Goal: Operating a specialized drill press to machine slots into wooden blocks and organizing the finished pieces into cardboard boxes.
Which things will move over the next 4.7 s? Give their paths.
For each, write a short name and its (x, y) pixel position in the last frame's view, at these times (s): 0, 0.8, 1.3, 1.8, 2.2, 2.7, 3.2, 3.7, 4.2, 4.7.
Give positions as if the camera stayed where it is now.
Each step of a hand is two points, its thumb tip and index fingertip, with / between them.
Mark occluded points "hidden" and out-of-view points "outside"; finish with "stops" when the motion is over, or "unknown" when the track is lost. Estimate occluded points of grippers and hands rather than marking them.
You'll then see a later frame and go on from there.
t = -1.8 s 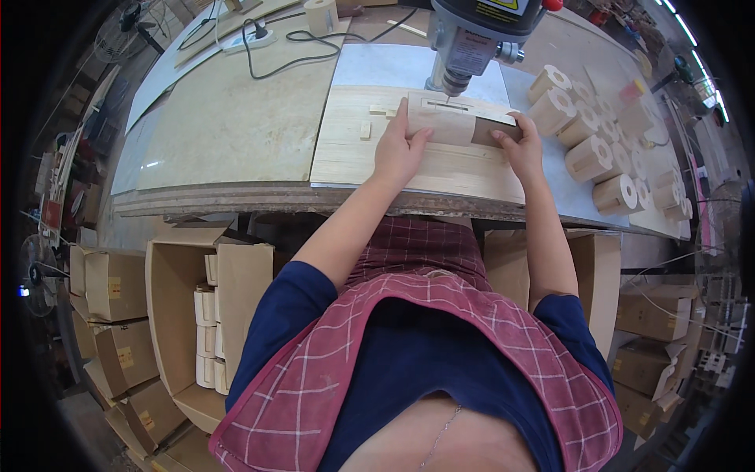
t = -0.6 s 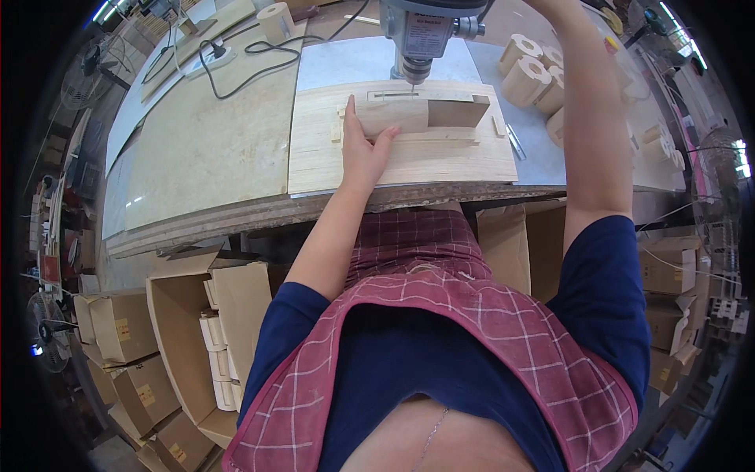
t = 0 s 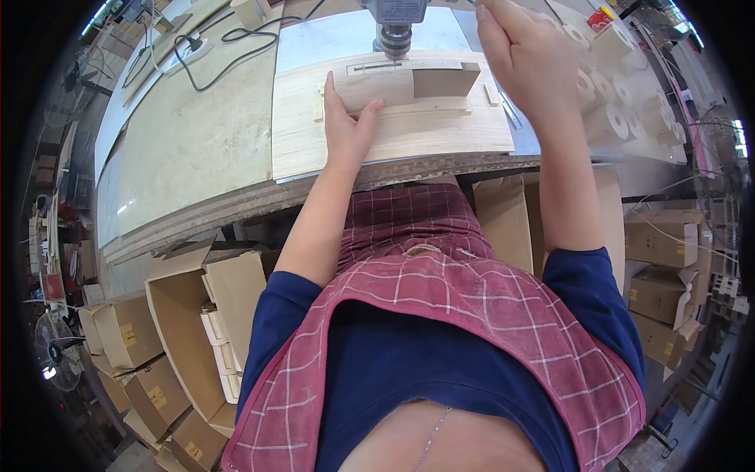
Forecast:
cylindrical wooden block: (374, 86) (372, 87) (402, 84) (403, 83) (403, 82) (404, 83) (404, 82) (402, 85) (303, 133) (379, 138)
slotted metal guide jig: (432, 77) (429, 76) (458, 77) (458, 76) (452, 78) (446, 76) (461, 77) (456, 76) (460, 105) (438, 120)
drill press lever with red knob: (474, 2) (474, 8) (476, 1) outside (472, 19) (468, 31) outside outside outside outside
left hand: (381, 104)/(332, 78) (377, 105)/(327, 79) (399, 102)/(356, 71) (397, 102)/(357, 72) (398, 102)/(357, 73) (399, 102)/(358, 73) (400, 101)/(358, 73) (389, 112)/(351, 66) (277, 126)/(262, 116) (327, 111)/(344, 124)
right hand: (483, 17)/(495, 26) (476, 19)/(483, 25) outside outside (468, 45)/(473, 47) (455, 65)/(460, 58) outside (462, 85)/(464, 63) (485, 115)/(483, 97) (453, 125)/(454, 108)

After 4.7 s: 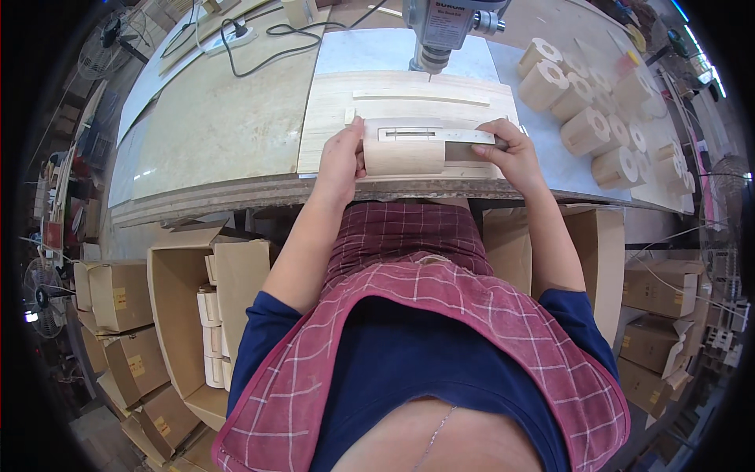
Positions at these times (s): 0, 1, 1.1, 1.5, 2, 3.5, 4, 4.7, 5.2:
cylindrical wooden block: (403, 152) (414, 104) (415, 104) (413, 104) (409, 103) (403, 104) (431, 105) stops
slotted metal guide jig: (460, 144) (464, 100) (464, 101) (466, 102) (463, 103) (458, 102) (485, 105) (483, 105) (472, 103)
drill press lever with red knob: (505, 6) (505, 6) (505, 6) (509, 8) (515, 10) (509, 30) (501, 18) (508, 46) (497, 60)
left hand: (360, 119)/(372, 134) (415, 123)/(372, 87) (417, 124)/(374, 89) (412, 125)/(371, 88) (409, 124)/(369, 87) (403, 126)/(362, 90) (429, 123)/(392, 86) stops
right hand: (474, 150)/(476, 134) (470, 106)/(488, 77) (469, 107)/(489, 77) outside outside (519, 22)/(523, 34) outside (505, 65)/(508, 77) (479, 91)/(484, 88)

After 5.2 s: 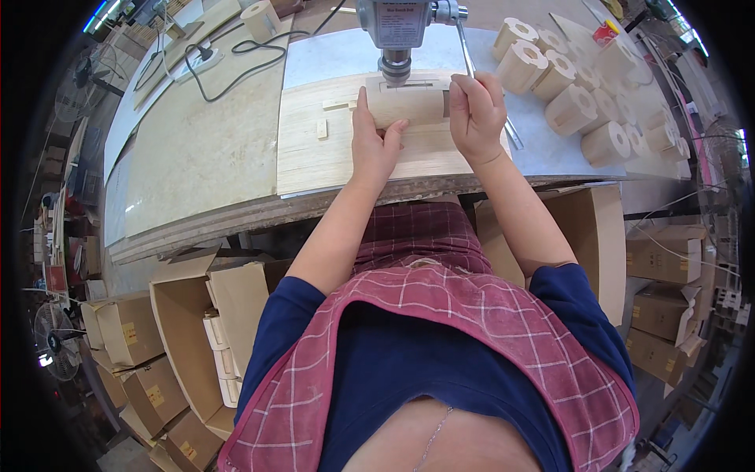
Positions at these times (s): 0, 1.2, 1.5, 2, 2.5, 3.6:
cylindrical wooden block: (406, 103) (398, 115) (328, 148) (223, 234) (201, 310) (249, 281)
slotted metal guide jig: (446, 97) (454, 107) (448, 126) (468, 119) (487, 108) (500, 107)
drill press lever with red knob: (465, 50) outside stops
left hand: (404, 124)/(362, 90) (379, 138)/(347, 90) (309, 170)/(280, 124) (204, 258)/(211, 260) (197, 320)/(198, 322) (248, 291)/(245, 293)
right hand: (449, 85)/(454, 81) (468, 117)/(470, 95) (473, 128)/(472, 111) (498, 121)/(494, 102) (510, 113)/(510, 93) (523, 115)/(524, 97)

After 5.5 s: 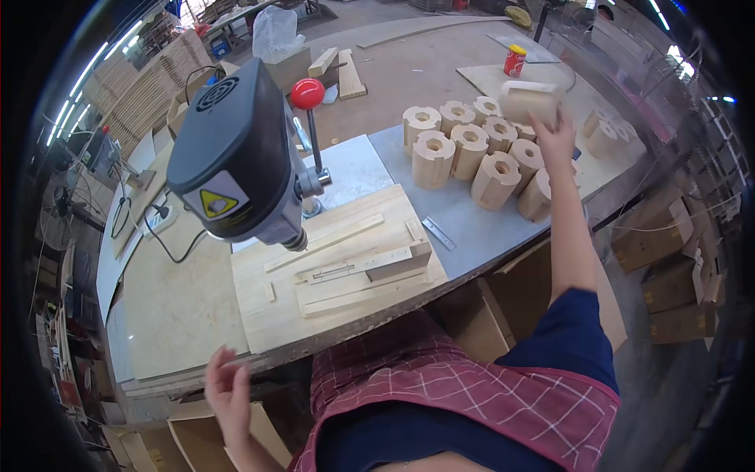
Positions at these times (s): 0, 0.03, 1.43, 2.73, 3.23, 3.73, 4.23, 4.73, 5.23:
slotted metal guide jig: (383, 263) (383, 263) (379, 257) (373, 237) (362, 227) (363, 228) (359, 231) (370, 225) (364, 226)
cylindrical wooden block: (530, 103) (529, 113) (288, 305) (326, 264) (319, 254) (313, 257) (310, 260) (323, 246) (319, 248)
drill press lever with red knob: (313, 132) (313, 132) (313, 132) (313, 132) (313, 132) (317, 145) (321, 155) (346, 174) (360, 172)
left hand: (242, 371)/(221, 345) (253, 370)/(231, 343) (252, 290)/(264, 294) (329, 288)/(283, 266) (327, 276)/(279, 254) (323, 276)/(271, 256) (323, 276)/(271, 257) (333, 269)/(282, 248) (333, 267)/(277, 247)
right hand: (527, 113)/(547, 99) (527, 126)/(545, 110) (398, 260)/(394, 240) (387, 242)/(395, 213) (376, 233)/(386, 204) (383, 132)/(385, 108) (299, 79)/(324, 89) (363, 165)/(373, 156) (376, 200)/(378, 192)

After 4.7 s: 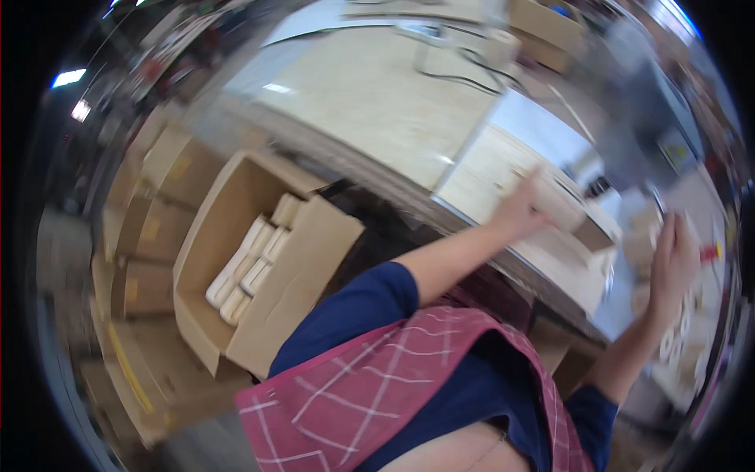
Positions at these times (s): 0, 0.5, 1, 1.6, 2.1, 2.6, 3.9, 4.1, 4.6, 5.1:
slotted metal guide jig: (592, 228) (592, 224) (584, 219) (597, 234) (597, 234) (592, 230) (597, 234) (583, 240) (568, 247) (567, 245)
cylindrical wooden block: (558, 201) (557, 198) (547, 196) (560, 209) (561, 209) (562, 210) (560, 210) (534, 208) (493, 199) (518, 220)
drill press lever with red knob: (659, 205) (651, 207) (634, 210) (657, 170) (659, 197) (637, 210) (662, 176) stops
left hand: (545, 220)/(530, 164) (548, 219)/(532, 161) (541, 216)/(523, 159) (548, 219)/(539, 172) (547, 219)/(539, 174) (549, 218)/(540, 174) (537, 220)/(540, 167) (511, 216)/(517, 163) (491, 171)/(475, 160) (511, 182)/(505, 184)
right hand: (668, 214)/(666, 213) (640, 230)/(638, 226) (617, 229)/(619, 228) (694, 141)/(687, 150) (676, 196)/(671, 212) (621, 231)/(621, 234) (603, 238)/(617, 222) (591, 259)/(600, 245) (582, 267)/(591, 253) (580, 262)/(588, 249)

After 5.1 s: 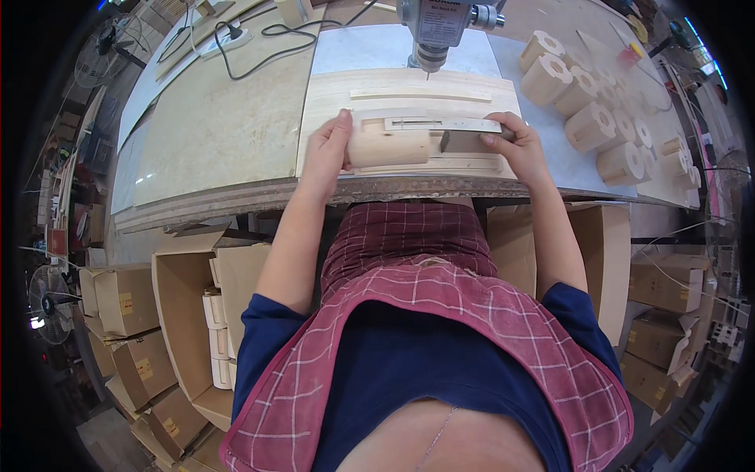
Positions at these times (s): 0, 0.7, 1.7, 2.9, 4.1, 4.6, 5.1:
slotted metal guide jig: (458, 132) (474, 100) (460, 98) (459, 98) (481, 101) stops
cylindrical wooden block: (388, 143) (423, 101) (404, 102) (405, 101) (426, 102) (388, 100) (399, 97)
drill press lever with red knob: (501, 5) hidden hidden (499, 53) (503, 19) (469, 41) (459, 53)
left hand: (352, 116)/(357, 120) (420, 120)/(375, 85) (407, 122)/(363, 86) (407, 122)/(363, 85) (424, 121)/(384, 84) (406, 116)/(377, 84) (404, 113)/(376, 80)
right hand: (482, 140)/(484, 122) (481, 110)/(493, 87) outside (484, 83)/(487, 85) outside/(523, 19) (472, 66)/(487, 75) (456, 88)/(470, 97)

